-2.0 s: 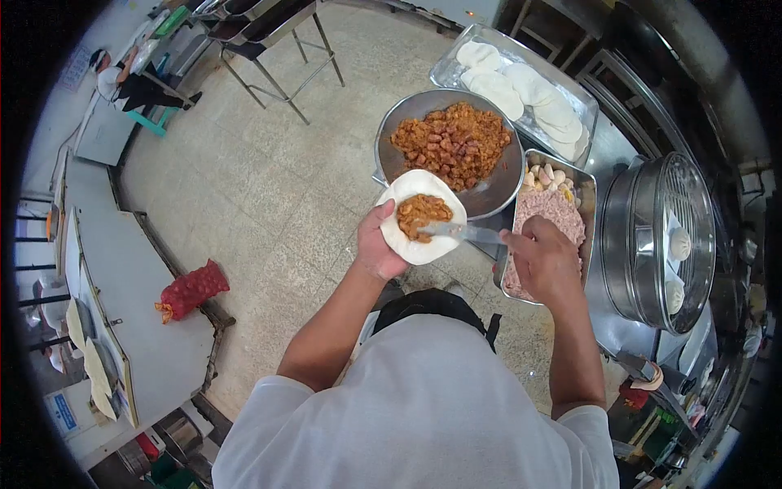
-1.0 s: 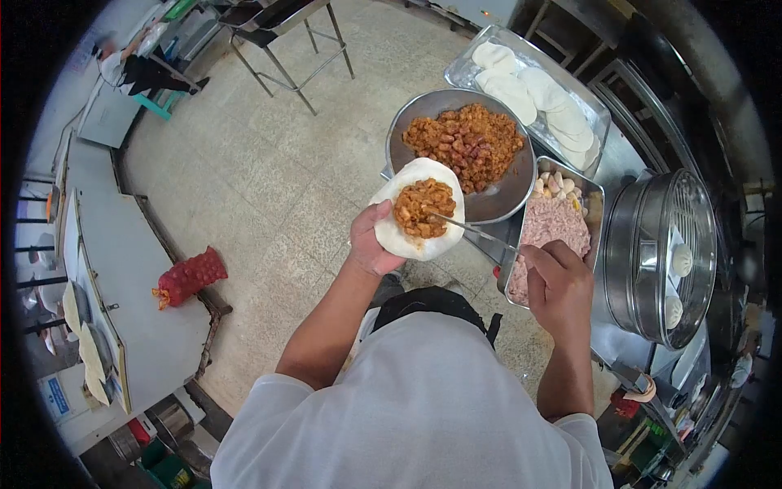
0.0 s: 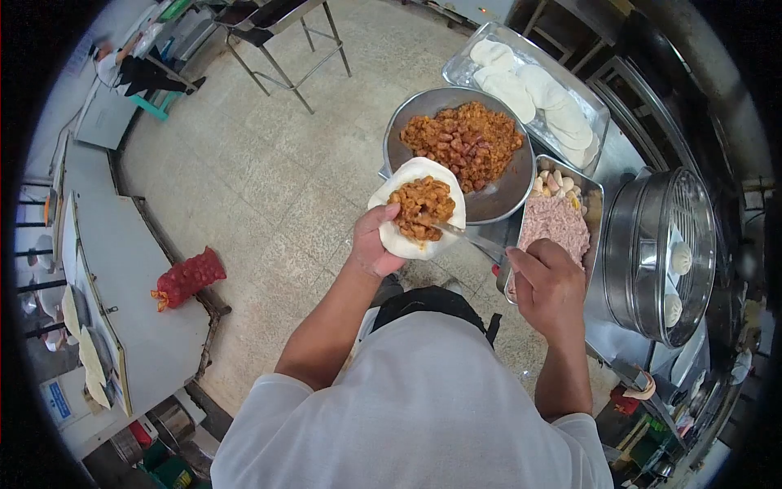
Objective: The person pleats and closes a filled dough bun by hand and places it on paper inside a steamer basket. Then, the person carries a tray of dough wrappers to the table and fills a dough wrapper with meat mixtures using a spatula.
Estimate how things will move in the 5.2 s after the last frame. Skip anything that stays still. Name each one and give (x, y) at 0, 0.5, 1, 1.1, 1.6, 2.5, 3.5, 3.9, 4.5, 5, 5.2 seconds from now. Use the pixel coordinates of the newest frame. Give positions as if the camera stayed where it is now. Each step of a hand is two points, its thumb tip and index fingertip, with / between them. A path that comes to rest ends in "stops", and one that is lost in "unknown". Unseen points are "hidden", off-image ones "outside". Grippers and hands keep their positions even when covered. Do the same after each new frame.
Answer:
round dough wrapper with filling: (419, 208) (416, 207) (412, 204) (414, 204) (378, 223) (398, 243) (404, 202) (391, 192) (368, 185) (360, 204) (360, 211)
flat metal spatula: (472, 238) (472, 218) (465, 218) (458, 220) (443, 239) (478, 216) (453, 215) (442, 208) (493, 199) (467, 204) (471, 204)
left hand: (395, 205)/(423, 180) (383, 199)/(418, 177) (378, 202)/(415, 177) (379, 201)/(417, 176) (346, 219)/(376, 196) (378, 232)/(400, 218) (372, 195)/(401, 172) (365, 189)/(394, 169) (326, 171)/(374, 162) (335, 186)/(369, 182) (334, 193)/(369, 190)
right hand: (524, 271)/(516, 254) (526, 257)/(519, 240) (522, 253)/(516, 236) (519, 250)/(513, 234) (497, 252)/(491, 244) (520, 232)/(511, 224) (501, 251)/(495, 237) (489, 241)/(482, 226) (525, 229)/(523, 220) (505, 232)/(500, 222) (500, 232)/(498, 226)

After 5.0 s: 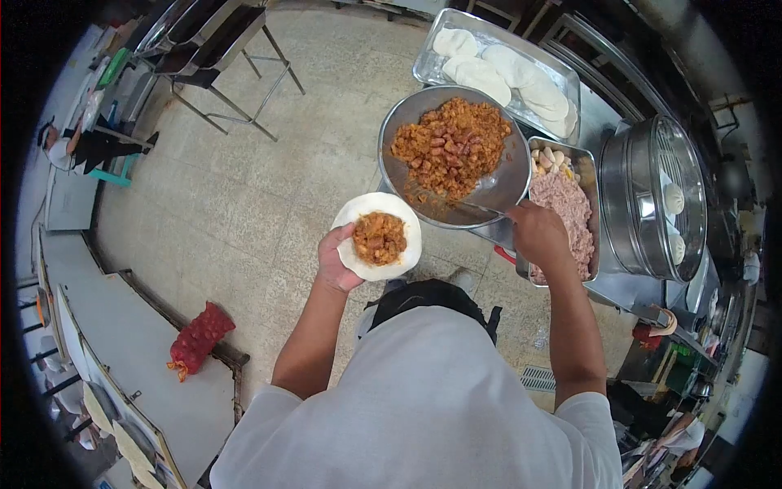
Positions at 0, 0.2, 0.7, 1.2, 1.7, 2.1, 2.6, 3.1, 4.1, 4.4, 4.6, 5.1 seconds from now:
round dough wrapper with filling: (378, 236) (377, 242) (386, 244) (382, 228) (377, 243) (459, 243) (541, 258) (507, 283) (492, 285) (496, 301) (505, 308) (508, 305)
flat metal spatula: (479, 207) (482, 206) (467, 224) (438, 215) (425, 250) (514, 265) (591, 275) (567, 291) (575, 278) (584, 267) (567, 274) (564, 280)
left hand: (347, 224)/(379, 210) (347, 231)/(379, 217) (363, 233)/(390, 220) (361, 219)/(381, 204) (347, 237)/(373, 216) (428, 230)/(456, 212) (523, 253)/(535, 228) (487, 277)/(506, 254) (475, 278)/(495, 262) (480, 300)/(497, 277) (490, 307)/(504, 285) (493, 304)/(507, 282)
right hand: (521, 226)/(514, 217) (516, 227)/(512, 221) (507, 246)/(503, 240) (478, 246)/(473, 232) (478, 269)/(467, 256) (563, 281)/(558, 270) (610, 292)/(609, 283) (604, 298)/(601, 288) (594, 287)/(590, 283) (602, 280)/(597, 276) (588, 282)/(583, 276) (581, 284)/(576, 279)

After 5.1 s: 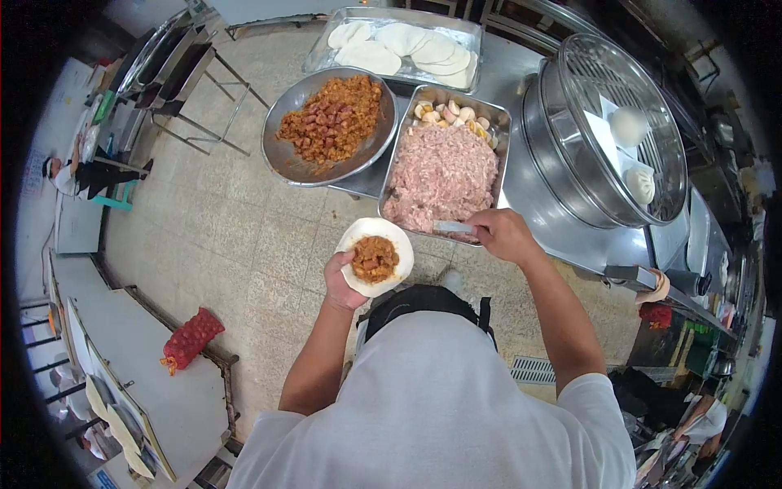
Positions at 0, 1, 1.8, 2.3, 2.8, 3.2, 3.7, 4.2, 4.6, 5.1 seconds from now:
round dough wrapper with filling: (374, 257) (404, 194) (351, 211) (328, 219) (359, 202) (362, 202) (373, 212) (323, 217) (339, 222) (362, 175)
flat metal spatula: (456, 227) (446, 210) (450, 207) (433, 225) (438, 199) (426, 209) (416, 215) (427, 222) (438, 225) (400, 186)
left hand: (348, 252)/(374, 233) (376, 183)/(405, 165) (299, 204)/(343, 182) (295, 224)/(325, 195) (322, 205)/(356, 178) (335, 203)/(365, 178) (346, 208)/(378, 186) (276, 223)/(315, 190) (310, 223)/(341, 201) (335, 178)/(362, 150)
right hand: (482, 230)/(474, 225) (501, 241)/(491, 222) (493, 225)/(483, 215) (469, 231)/(462, 223) (481, 228)/(475, 216) (477, 235)/(470, 220) (480, 232)/(469, 216) (462, 230)/(457, 224) (471, 235)/(466, 227) (446, 225)/(442, 209)

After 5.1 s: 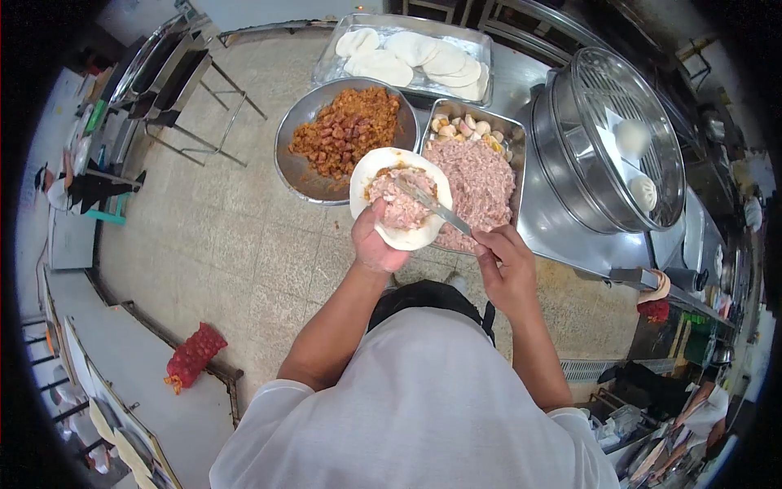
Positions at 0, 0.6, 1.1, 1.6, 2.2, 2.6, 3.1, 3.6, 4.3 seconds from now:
round dough wrapper with filling: (401, 198) (387, 201) (372, 172) (391, 196) (381, 199) (378, 197) (375, 200) (398, 180) (406, 184)
flat metal spatula: (440, 209) (422, 227) (510, 178) (486, 135) (481, 131) (481, 131) (476, 135) (496, 138) (460, 187)
boiled egg piece: hidden hidden hidden hidden hidden hidden (446, 128) (451, 122) (405, 172)
left hand: (377, 202)/(396, 170) (362, 192)/(385, 173) (337, 175)/(362, 150) (331, 185)/(379, 164) (327, 193)/(371, 171) (329, 193)/(371, 171) (324, 197)/(366, 176) (365, 169)/(396, 155) (388, 170)/(412, 159)
right hand: (485, 247)/(483, 232) (469, 247)/(464, 231) (530, 189)/(522, 174) (518, 145)/(513, 142) (511, 137)/(507, 137) (512, 136)/(510, 135) (499, 138)/(494, 133) (527, 155)/(523, 144) (521, 214)/(509, 191)

